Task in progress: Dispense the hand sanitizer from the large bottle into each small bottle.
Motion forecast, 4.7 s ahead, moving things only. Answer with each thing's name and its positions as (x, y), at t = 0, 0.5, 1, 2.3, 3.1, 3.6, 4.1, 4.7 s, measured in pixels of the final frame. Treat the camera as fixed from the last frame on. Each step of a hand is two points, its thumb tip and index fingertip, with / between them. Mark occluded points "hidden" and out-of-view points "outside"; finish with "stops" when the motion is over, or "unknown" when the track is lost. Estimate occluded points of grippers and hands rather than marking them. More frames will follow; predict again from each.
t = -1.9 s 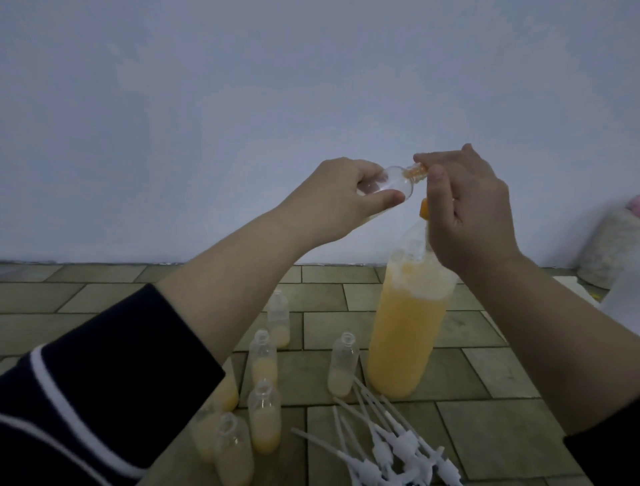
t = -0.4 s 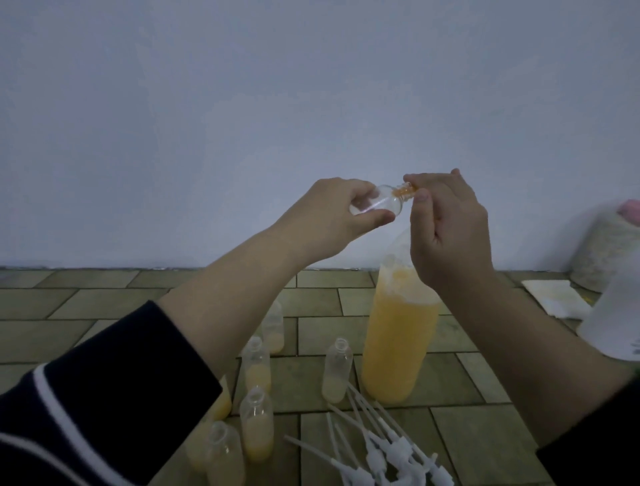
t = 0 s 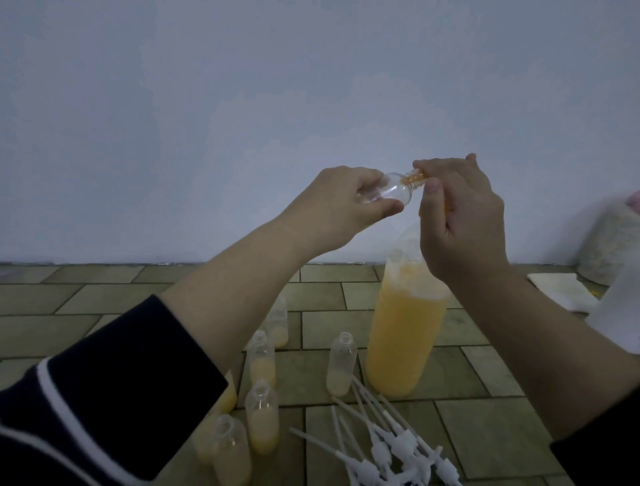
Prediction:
small clear bottle of yellow liquid: (384, 192) (387, 188) (392, 186) (383, 199) (196, 248) (142, 306) (224, 331) (242, 353)
left hand: (402, 198)/(394, 185) (401, 195)/(392, 180) (403, 196)/(392, 186) (400, 203)/(388, 192) (236, 218)/(226, 203) (168, 283)/(144, 268) (248, 321)/(239, 306) (243, 300)/(246, 284)
right hand: (436, 177)/(420, 165) (434, 173)/(419, 160) (436, 174)/(421, 161) (436, 181)/(416, 170) (436, 168)/(420, 150) (439, 165)/(417, 159) (442, 162)/(416, 154) (446, 163)/(418, 155)

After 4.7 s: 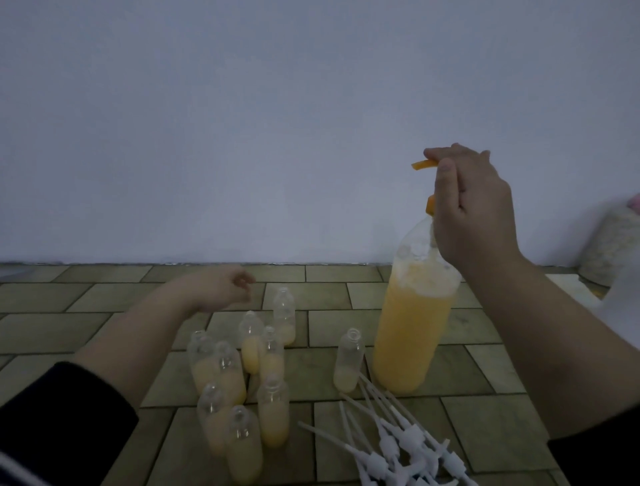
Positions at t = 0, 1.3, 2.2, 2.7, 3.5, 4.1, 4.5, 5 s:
small clear bottle of yellow liquid: (284, 317) (336, 232) (396, 184) (396, 182) (387, 191) (394, 185) (393, 193) (390, 194)
left hand: (253, 296)/(256, 281) (341, 203)/(336, 205) (410, 201)/(397, 157) (409, 199)/(399, 155) (403, 211)/(392, 167) (409, 206)/(397, 161) (408, 216)/(395, 170) (406, 214)/(393, 170)
right hand: (454, 162)/(426, 155) (453, 161)/(424, 155) (453, 168)/(427, 157) (449, 168)/(427, 158) (438, 176)/(419, 164) (448, 171)/(428, 154) (441, 178)/(423, 165) (438, 178)/(420, 167)

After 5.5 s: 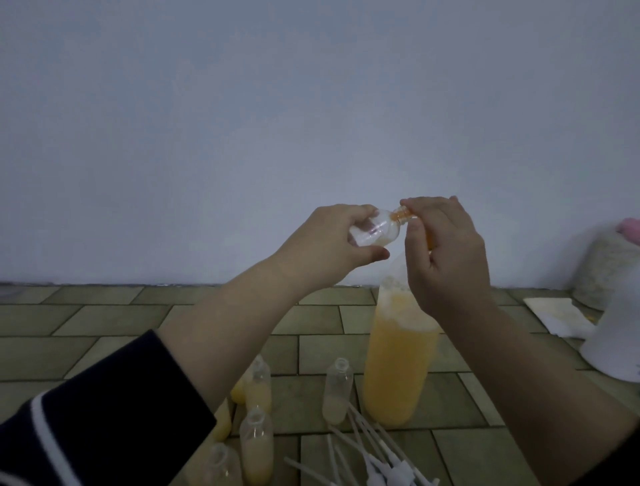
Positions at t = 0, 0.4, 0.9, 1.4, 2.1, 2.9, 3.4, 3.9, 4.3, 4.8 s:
small clear bottle of yellow liquid: (373, 230) (380, 229) (377, 228) (377, 226) (376, 221) (299, 301) (295, 351) (281, 369) stops
small clear bottle of yellow liquid: (337, 392) (337, 392) (337, 392) (337, 392) (337, 392) (337, 392) (337, 392) (337, 392) (340, 395) (352, 358)
left hand: (392, 248)/(381, 203) (396, 249)/(386, 204) (394, 247)/(385, 206) (394, 245)/(383, 204) (395, 235)/(386, 193) (319, 283)/(305, 256) (304, 349)/(288, 328) (314, 340)/(298, 318) (361, 382)/(336, 342) (360, 350)/(344, 337)
right hand: (419, 216)/(406, 200) (426, 217)/(411, 200) (424, 218)/(409, 202) (426, 215)/(408, 201) (431, 201)/(412, 190) stops

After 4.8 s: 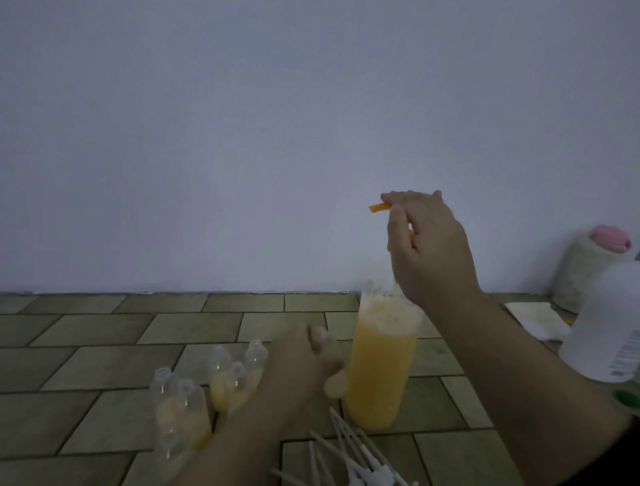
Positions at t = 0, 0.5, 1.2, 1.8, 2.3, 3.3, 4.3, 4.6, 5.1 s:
small clear bottle of yellow liquid: (331, 363) (341, 244) (350, 229) (353, 236) (351, 235) (348, 234) (352, 230) (356, 236) (356, 238)
left hand: (340, 355)/(324, 342) (357, 249)/(336, 214) (366, 241)/(348, 201) (368, 245)/(354, 216) (367, 247)/(356, 217) (367, 248)/(357, 226) (368, 244)/(360, 211) (370, 249)/(362, 215) (369, 251)/(362, 222)
right hand: (402, 206)/(381, 198) (398, 202)/(383, 188) (403, 213)/(385, 198) (400, 221)/(383, 209) (399, 222)/(383, 210) (392, 222)/(381, 209) (397, 218)/(381, 208) (394, 227)/(383, 210) (396, 228)/(385, 212)

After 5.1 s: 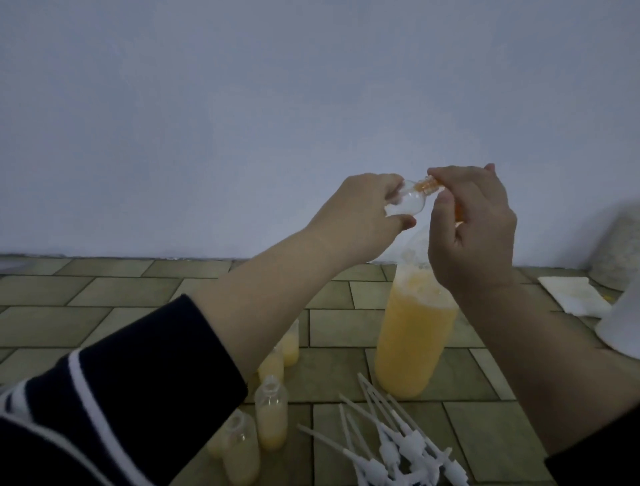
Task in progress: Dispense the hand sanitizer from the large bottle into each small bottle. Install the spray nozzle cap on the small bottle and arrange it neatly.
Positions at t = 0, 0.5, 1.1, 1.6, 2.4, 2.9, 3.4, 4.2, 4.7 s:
small clear bottle of yellow liquid: (404, 199) (399, 198) (401, 187) (399, 181) (316, 357) (307, 365) stops
small clear bottle of yellow liquid: (240, 448) (240, 448) (240, 448) (240, 448) (240, 448) (240, 448) (240, 448) (246, 458) (220, 441)
white pump cap with tube: hidden hidden hidden hidden hidden (410, 450) (400, 436) (373, 435) (368, 388)
left hand: (416, 215)/(406, 183) (412, 213)/(402, 188) (413, 201)/(405, 175) (410, 194)/(398, 162) (335, 361)/(332, 326) (333, 334)/(331, 305) (240, 475)/(217, 421) (269, 473)/(250, 439) (247, 472)/(224, 389)
right hand: (450, 188)/(434, 171) (445, 181)/(429, 171) (449, 168)/(430, 162) (442, 167)/(431, 140) (478, 425)/(451, 393) (403, 458)/(397, 436) (400, 452)/(399, 432) (382, 449)/(379, 407) (396, 395)/(380, 357)

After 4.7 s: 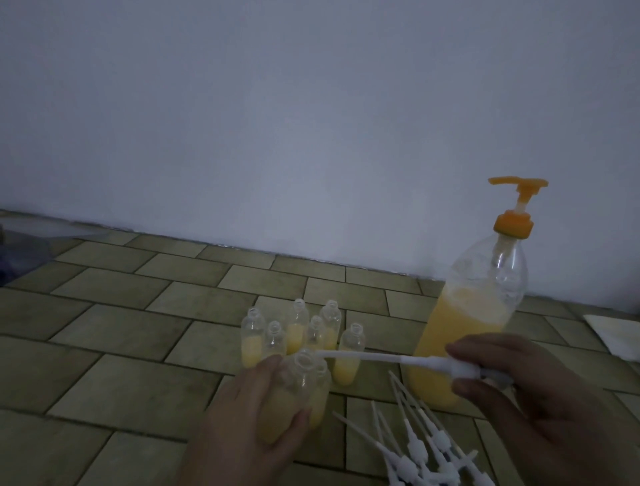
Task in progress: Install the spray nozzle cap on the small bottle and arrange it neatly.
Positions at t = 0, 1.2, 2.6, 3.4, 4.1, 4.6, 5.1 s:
small clear bottle of yellow liquid: (290, 397) (350, 325) (358, 319) (354, 305) (230, 312) (241, 316) (241, 316)
white pump cap with tube: (438, 365) (382, 228) (394, 231) (394, 232) (242, 274) (251, 280) (251, 280)
left hand: (312, 426)/(295, 355) (356, 296)/(380, 303) (366, 288)/(388, 312) (378, 293)/(377, 294) (244, 298)/(232, 291) (224, 329)/(221, 313) (258, 359)/(251, 328)
right hand: (466, 372)/(449, 341) (382, 237)/(372, 190) (396, 235)/(384, 187) (388, 252)/(381, 197) (481, 485)/(462, 421) unknown

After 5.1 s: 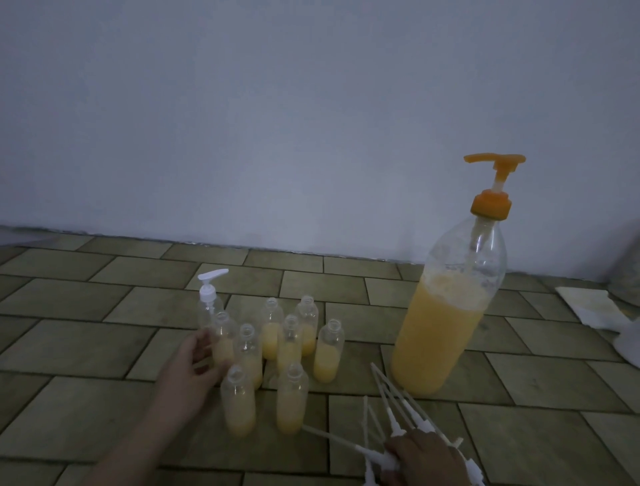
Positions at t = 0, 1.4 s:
white pump cap with tube: (380, 458) (466, 261)
left hand: (231, 366)/(221, 333) (276, 342)/(268, 281)
right hand: (381, 417)/(379, 388) (470, 275)/(459, 238)

